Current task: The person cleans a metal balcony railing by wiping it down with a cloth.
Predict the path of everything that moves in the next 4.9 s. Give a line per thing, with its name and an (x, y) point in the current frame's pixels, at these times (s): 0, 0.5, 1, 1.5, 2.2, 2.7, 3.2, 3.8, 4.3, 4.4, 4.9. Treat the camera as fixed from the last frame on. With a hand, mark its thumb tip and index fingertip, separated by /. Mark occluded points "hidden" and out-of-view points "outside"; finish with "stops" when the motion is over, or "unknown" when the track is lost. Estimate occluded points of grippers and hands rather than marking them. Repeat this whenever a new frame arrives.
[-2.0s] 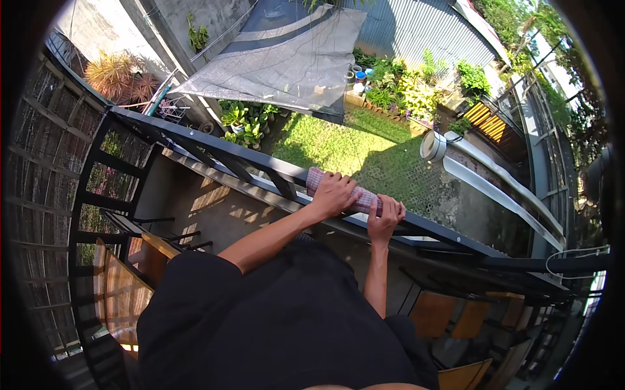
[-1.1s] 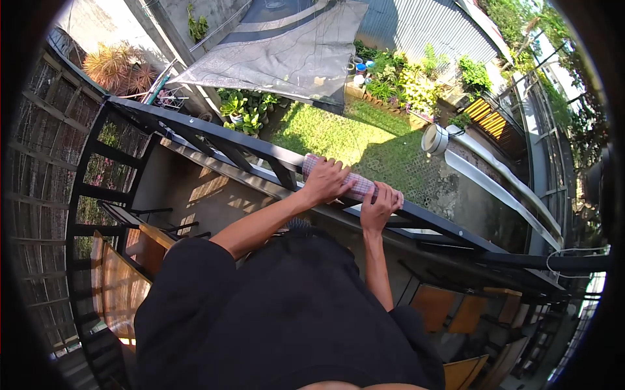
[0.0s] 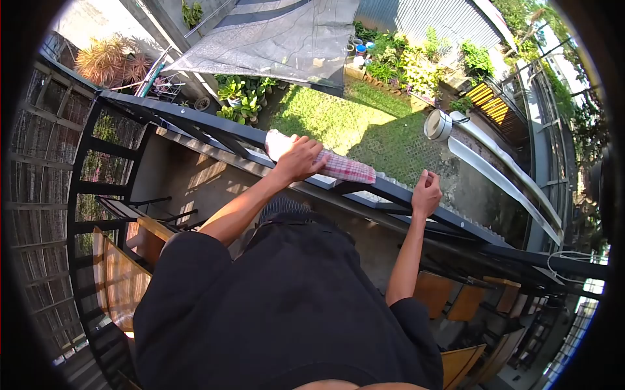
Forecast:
red and white checkered cloth: (320, 160) (277, 146) (324, 162) (299, 155) (227, 125) (290, 149) (331, 165) (245, 135) (269, 143) (291, 151) (328, 165)
left hand: (326, 158)/(318, 152) (280, 141)/(283, 131) (345, 159)/(334, 159) (318, 153)/(307, 148) (232, 116)/(229, 113) (298, 144)/(293, 142) (337, 157)/(327, 145) (240, 120)/(237, 116) (272, 124)/(266, 123) (293, 134)/(287, 131) (334, 156)/(324, 151)

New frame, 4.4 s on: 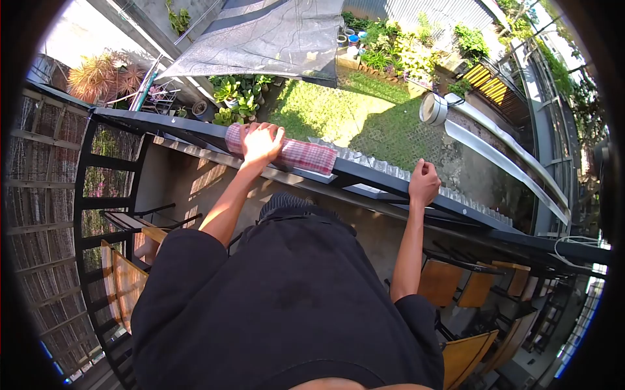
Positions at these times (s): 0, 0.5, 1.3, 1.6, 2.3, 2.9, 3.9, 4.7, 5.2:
red and white checkered cloth: (281, 149) (319, 160) (253, 142) (320, 161) (267, 145) (258, 141) stops
left hand: (281, 132)/(275, 130) (325, 151)/(314, 146) (250, 126)/(247, 125) (319, 149)/(311, 148) (261, 129)/(259, 135) (257, 129)/(253, 134) (263, 133)/(258, 131) stops
right hand: (422, 160)/(422, 165) (422, 160)/(422, 166) (421, 159)/(420, 165) (421, 159)/(420, 165) (423, 162)/(421, 168) (428, 160)/(430, 161) (457, 171)/(462, 174) (463, 170)/(463, 178) (463, 170)/(463, 179)

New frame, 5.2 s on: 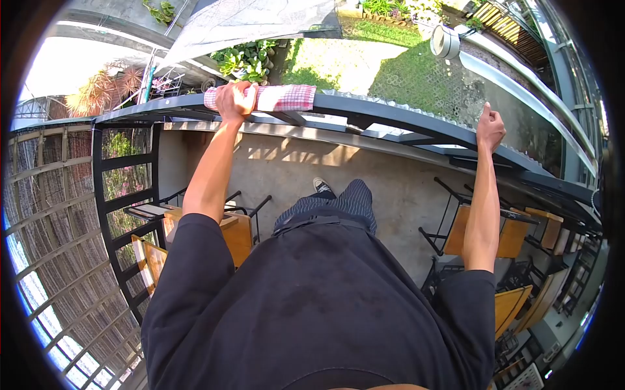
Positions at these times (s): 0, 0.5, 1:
red and white checkered cloth: (259, 98) (260, 98) (350, 107)
left hand: (256, 85)/(250, 87) (261, 86)/(254, 88) (357, 94)/(343, 96)

